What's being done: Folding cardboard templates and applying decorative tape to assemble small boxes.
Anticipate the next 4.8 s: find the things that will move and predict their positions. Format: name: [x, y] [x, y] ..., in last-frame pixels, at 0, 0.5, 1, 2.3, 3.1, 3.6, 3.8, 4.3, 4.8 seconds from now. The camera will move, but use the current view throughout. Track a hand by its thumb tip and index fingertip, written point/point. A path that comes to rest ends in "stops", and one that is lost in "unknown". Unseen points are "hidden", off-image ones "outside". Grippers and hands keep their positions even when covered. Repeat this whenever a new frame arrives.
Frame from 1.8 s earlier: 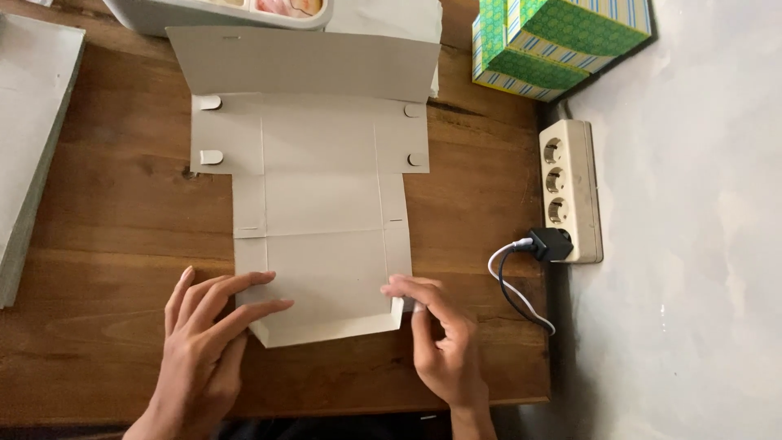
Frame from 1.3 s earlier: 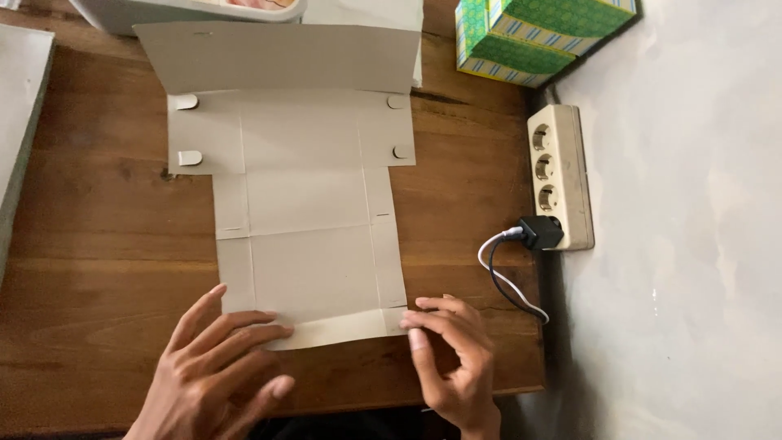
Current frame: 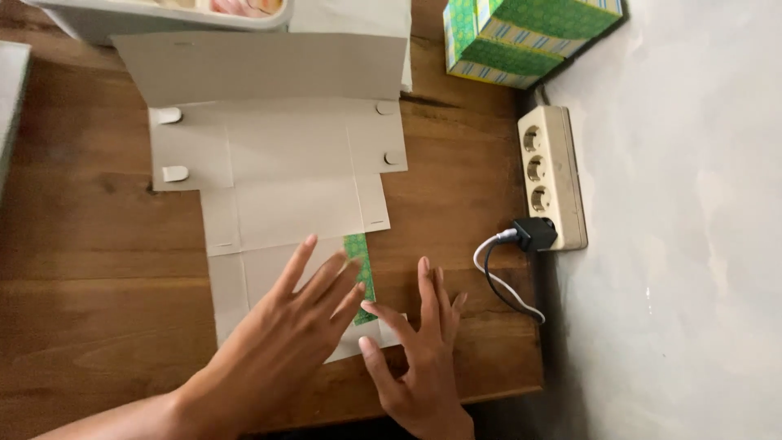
left hand: [326, 331]/[359, 282] [336, 342]/[357, 295] [338, 330]/[355, 288] [362, 356]/[359, 290] stops
right hand: [366, 339]/[363, 306] [366, 349]/[372, 294] [366, 284]/[358, 241] [374, 325]/[366, 276] [365, 333]/[367, 275] [370, 348]/[372, 292] [364, 323]/[366, 266] [354, 284]/[357, 230] [367, 357]/[368, 300]

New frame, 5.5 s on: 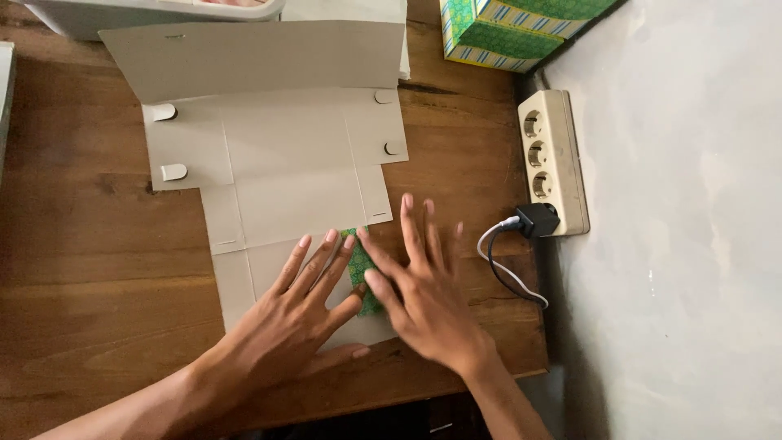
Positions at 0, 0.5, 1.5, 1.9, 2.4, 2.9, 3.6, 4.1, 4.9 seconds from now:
left hand: [372, 350]/[357, 289] [363, 332]/[357, 287] [259, 361]/[201, 298] [268, 367]/[235, 290] [272, 360]/[247, 302] [271, 393]/[243, 341] [280, 328]/[236, 260] [279, 356]/[238, 283] [286, 362]/[242, 286]
right hand: [368, 274]/[358, 226] [361, 321]/[359, 262] [264, 336]/[276, 267] [256, 348]/[290, 261] [269, 343]/[256, 276] [271, 331]/[255, 282] [267, 336]/[253, 295] [257, 347]/[262, 318] [278, 328]/[268, 320]

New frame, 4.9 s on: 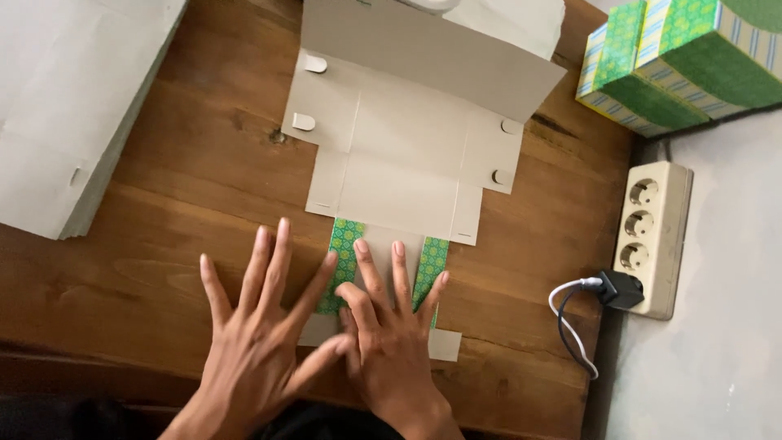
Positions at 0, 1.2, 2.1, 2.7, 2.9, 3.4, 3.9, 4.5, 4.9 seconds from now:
green patterned cardboard box template with plain grey inside: [403, 181] [405, 178] [407, 181] [405, 181] [406, 181] [406, 181] [389, 190] [400, 233] [430, 336]
left hand: [349, 345]/[333, 259] [326, 375]/[329, 296] [344, 302]/[351, 234] [333, 367]/[335, 291] [333, 349]/[339, 275] [340, 296]/[352, 230] [330, 314]/[348, 253] [322, 331]/[351, 305] [276, 360]/[298, 343]
right hand: [347, 309]/[340, 297] [349, 307]/[341, 294] [346, 314]/[341, 300] [349, 309]/[341, 295] [349, 308]/[342, 296] [345, 313]/[341, 292] [406, 326]/[376, 306] [493, 334]/[481, 337] outside/[613, 418]

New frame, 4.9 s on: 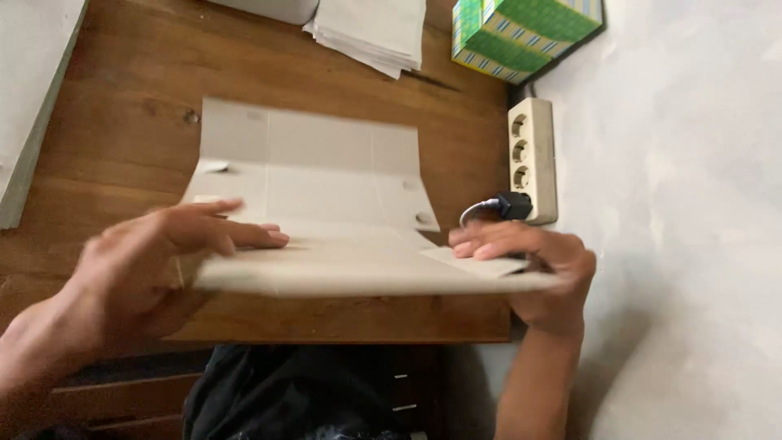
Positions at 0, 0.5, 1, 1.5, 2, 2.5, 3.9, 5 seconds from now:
green patterned cardboard box template with plain grey inside: [330, 220] [356, 287] [321, 249] [334, 234] [335, 235] [333, 235] stops
left hand: [212, 271]/[225, 248] [218, 172]/[199, 143] [364, 231]/[378, 160] [380, 215]/[384, 153] [375, 204]/[375, 157] [374, 201]/[373, 158] stops
right hand: [494, 266]/[480, 257] [498, 167]/[509, 152] [396, 170]/[401, 177] [388, 168]/[383, 159] [378, 202]/[402, 119] [387, 159]/[407, 108] [377, 209]/[411, 110] [389, 148]/[412, 102]

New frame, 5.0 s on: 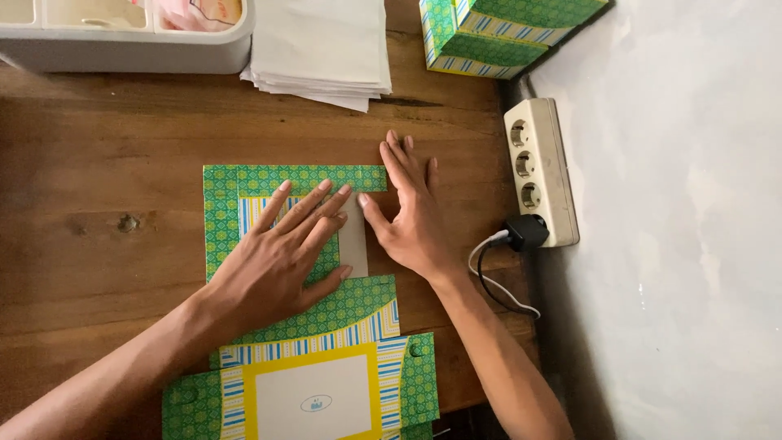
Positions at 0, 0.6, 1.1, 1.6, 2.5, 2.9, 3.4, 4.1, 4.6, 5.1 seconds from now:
right hand: [363, 197]/[384, 139] [365, 209]/[381, 144] [364, 230]/[381, 148] [366, 254]/[384, 154] [357, 221]/[362, 165] [341, 292]/[355, 233] [341, 313]/[355, 253] [348, 243]/[351, 194] [350, 305]/[356, 247] [352, 243]/[349, 189]

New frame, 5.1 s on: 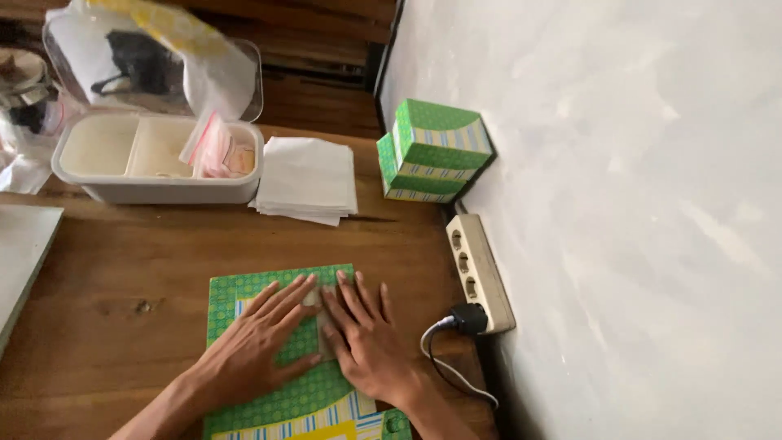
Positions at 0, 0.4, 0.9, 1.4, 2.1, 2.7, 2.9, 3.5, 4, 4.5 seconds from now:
green patterned cardboard box template with plain grey inside: [293, 397] [278, 352] [277, 368] [266, 368] [268, 381] [269, 374] [267, 371] [274, 371] [276, 392] [283, 392]
left hand: [323, 360]/[320, 309] [310, 361]/[315, 302] [311, 383]/[310, 305] [253, 372]/[252, 262] [261, 330]/[234, 267] [245, 306]/[236, 288] [237, 298]/[244, 278] [216, 350]/[220, 281] [256, 345]/[240, 272] [268, 398]/[243, 346]
right hand: [324, 329]/[322, 286] [313, 334]/[314, 288] [314, 356]/[318, 305] [292, 385]/[311, 325] [262, 350]/[268, 294] [261, 352]/[270, 295] [265, 351]/[273, 293] [266, 345]/[283, 286] [271, 341]/[255, 299] [265, 347]/[250, 308]

